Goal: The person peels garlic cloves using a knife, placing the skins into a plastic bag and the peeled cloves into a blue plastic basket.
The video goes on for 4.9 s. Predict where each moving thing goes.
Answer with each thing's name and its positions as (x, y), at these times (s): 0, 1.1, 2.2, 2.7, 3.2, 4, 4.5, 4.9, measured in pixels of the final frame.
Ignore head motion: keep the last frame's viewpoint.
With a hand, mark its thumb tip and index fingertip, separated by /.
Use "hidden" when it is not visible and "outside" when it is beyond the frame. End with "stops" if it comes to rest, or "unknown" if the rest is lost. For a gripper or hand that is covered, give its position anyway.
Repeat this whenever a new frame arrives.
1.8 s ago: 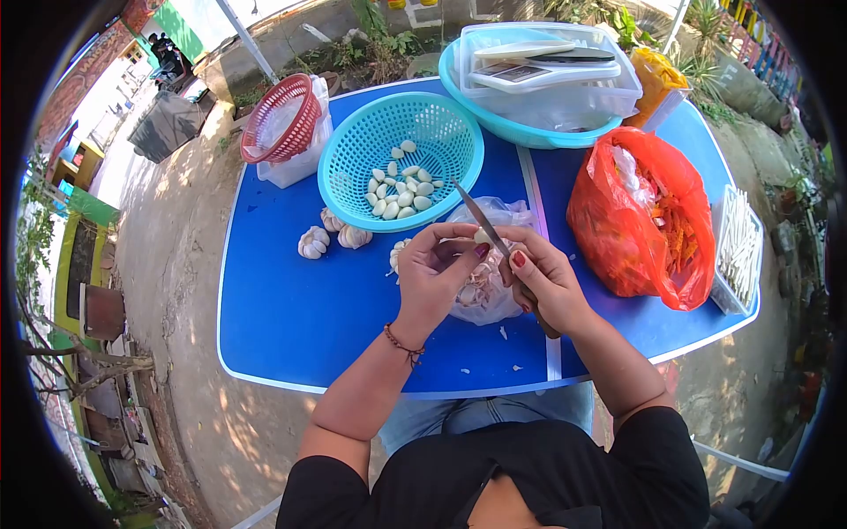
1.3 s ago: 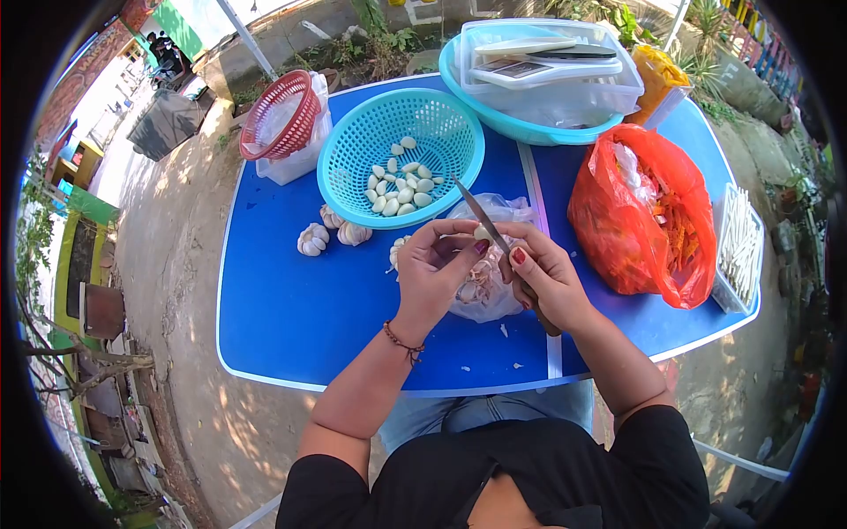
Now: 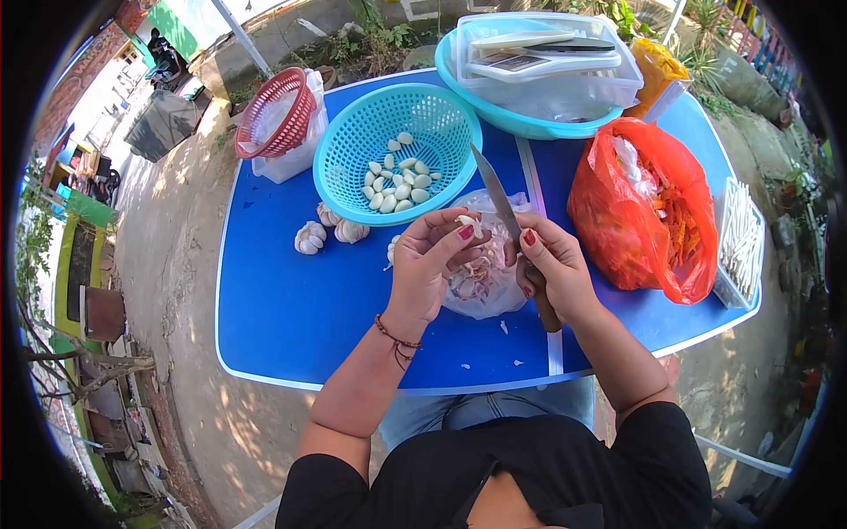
wooden-handled knife: (516, 237) (493, 241) (503, 240) stops
left hand: (463, 230)/(465, 213) (463, 228)/(467, 213) (467, 235)/(470, 215) (471, 238)/(476, 221) (477, 243)/(473, 217) (476, 244)/(478, 222) (473, 240)/(474, 219) (455, 225)/(460, 210)
right hand: (530, 233)/(503, 223) (510, 254)/(489, 232) (516, 249)/(500, 237) (506, 260)/(492, 228) (514, 251)/(494, 225) stops

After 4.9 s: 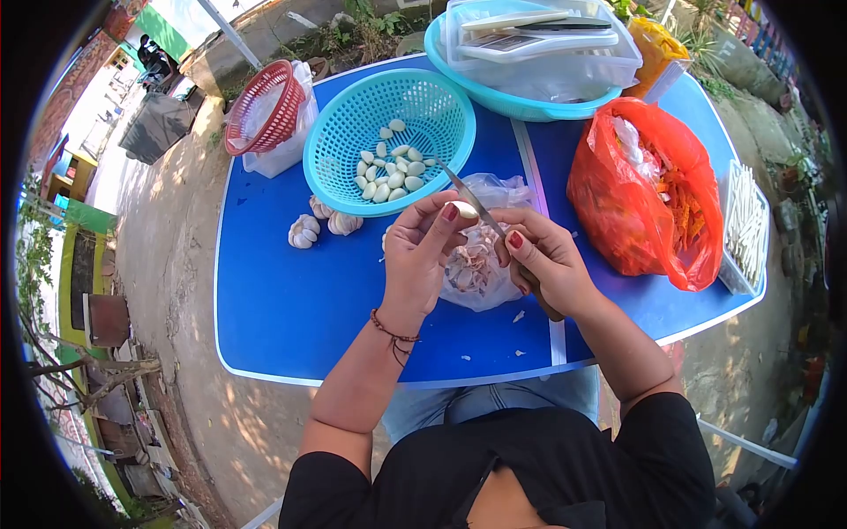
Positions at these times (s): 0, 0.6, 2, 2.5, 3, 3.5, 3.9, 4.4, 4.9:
left hand: (449, 213)/(453, 196) (463, 225)/(459, 202) (468, 229)/(466, 202) (472, 230)/(464, 208) (467, 226)/(465, 203) (475, 233)/(469, 208) (472, 232)/(469, 209) (465, 223)/(469, 197) (459, 219)/(460, 206)

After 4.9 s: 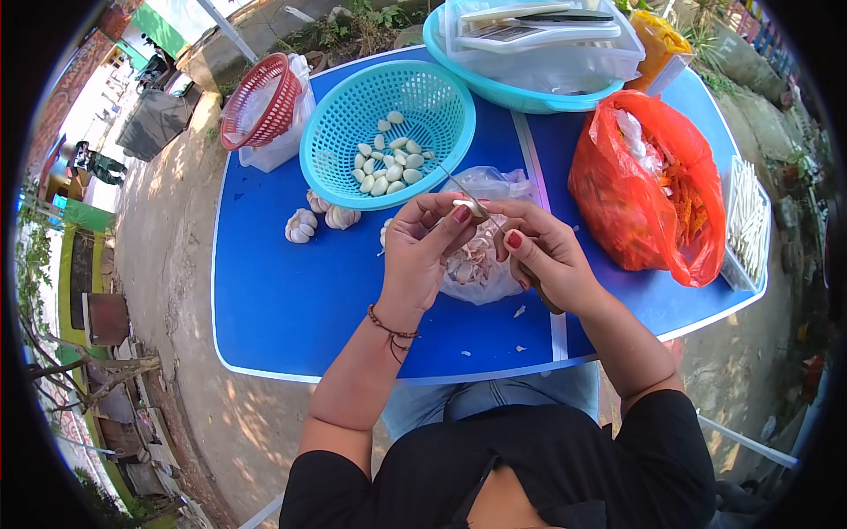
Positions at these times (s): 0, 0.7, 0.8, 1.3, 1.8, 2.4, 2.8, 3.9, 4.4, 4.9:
right hand: (510, 238)/(485, 205) (513, 233)/(484, 207) (511, 234)/(486, 206) (512, 234)/(484, 206) (514, 230)/(486, 207) (512, 234)/(484, 205) (511, 236)/(483, 206) (518, 221)/(495, 212) (518, 223)/(500, 204) (525, 216)/(505, 213)

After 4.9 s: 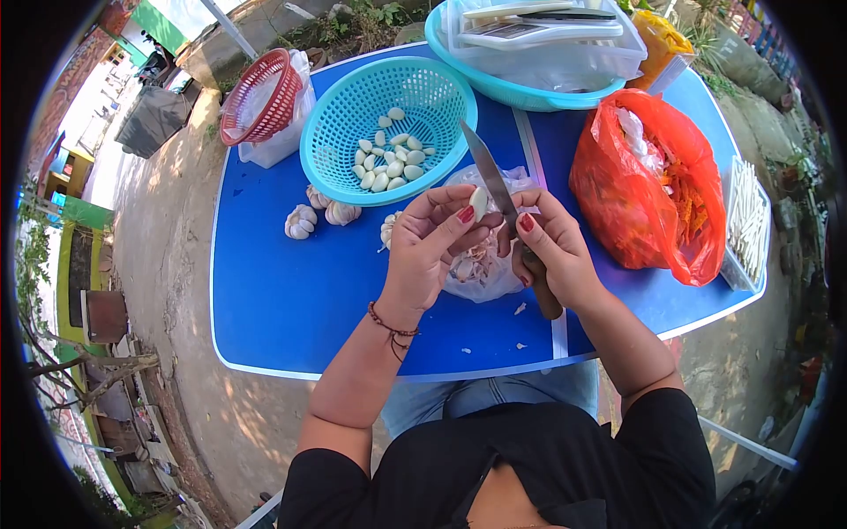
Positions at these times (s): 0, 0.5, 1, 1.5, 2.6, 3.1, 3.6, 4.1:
wooden-handled knife: (511, 217) (522, 208) (533, 204) (528, 197) (482, 183) (528, 192) (499, 217) (489, 226)
garlic clove: (479, 202) (496, 218) (504, 219) (502, 213) hidden hidden hidden hidden
left hand: (463, 212)/(471, 188) (488, 234)/(490, 208) (490, 233)/(489, 212) (481, 231)/(487, 212) (439, 192)/(429, 152) (462, 222)/(464, 204) (478, 243)/(469, 228) (475, 247)/(475, 221)
right hand: (527, 212)/(507, 210) (526, 218)/(507, 206) (520, 230)/(517, 217) (515, 226)/(514, 210) (479, 193)/(467, 165) (527, 210)/(519, 177) (512, 235)/(504, 201) (495, 250)/(494, 214)

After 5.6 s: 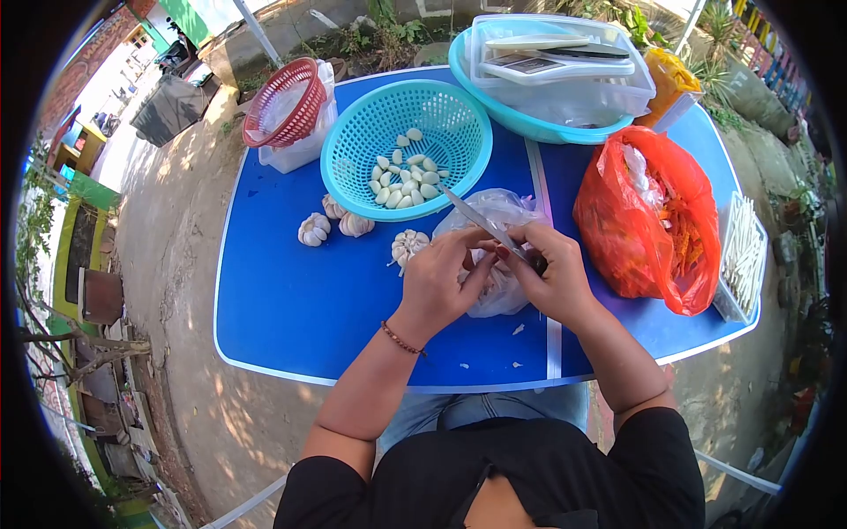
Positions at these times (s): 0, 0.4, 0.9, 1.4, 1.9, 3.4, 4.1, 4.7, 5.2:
wooden-handled knife: (503, 238) (541, 220) (531, 222) (495, 253) (501, 254) (497, 254) (499, 248) stops
garlic clove: hidden (510, 235) (499, 247) (484, 243) (477, 235) (476, 233) (469, 230) stops
left hand: (488, 261)/(487, 239) (487, 258)/(491, 244) (481, 261)/(491, 240) (477, 252)/(471, 233) (473, 248)/(467, 232) (465, 246)/(464, 221) (458, 234)/(464, 221) stops
right hand: (511, 259)/(507, 236) (523, 243)/(515, 229) (511, 254)/(513, 226) (510, 259)/(491, 230) (515, 252)/(485, 230) (513, 257)/(489, 232) (516, 253)/(489, 221) (508, 258)/(484, 230) (513, 251)/(486, 227)

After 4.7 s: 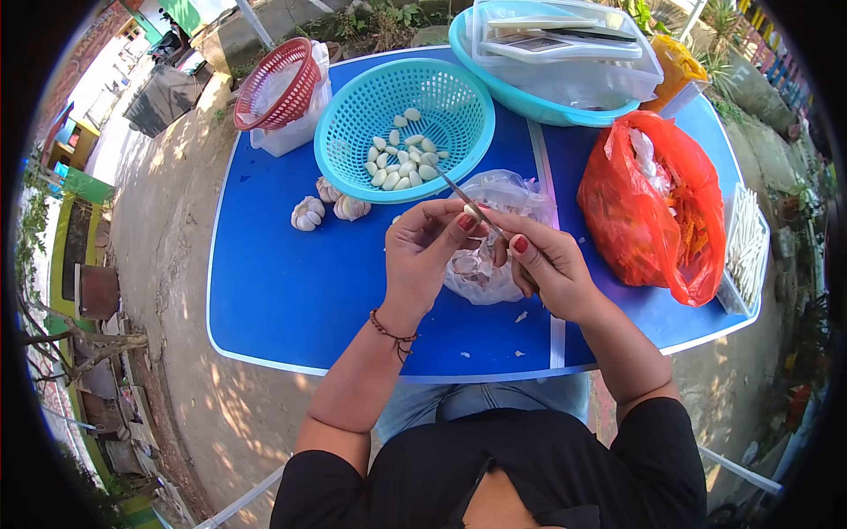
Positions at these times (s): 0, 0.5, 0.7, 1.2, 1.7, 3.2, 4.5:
wooden-handled knife: (499, 234) (503, 230) (511, 224) (509, 225) (504, 231) (511, 226) (543, 228)
left hand: (462, 221)/(467, 206) (462, 217)/(468, 204) (456, 211)/(465, 199) (457, 212)/(464, 202) (470, 223)/(468, 206) (489, 243)/(503, 227) (499, 249)/(487, 249)
right hand: (514, 242)/(488, 212) (519, 235)/(490, 209) (526, 225)/(495, 210) (524, 224)/(496, 204) (518, 229)/(489, 204) (523, 252)/(518, 216) (517, 254)/(523, 240)

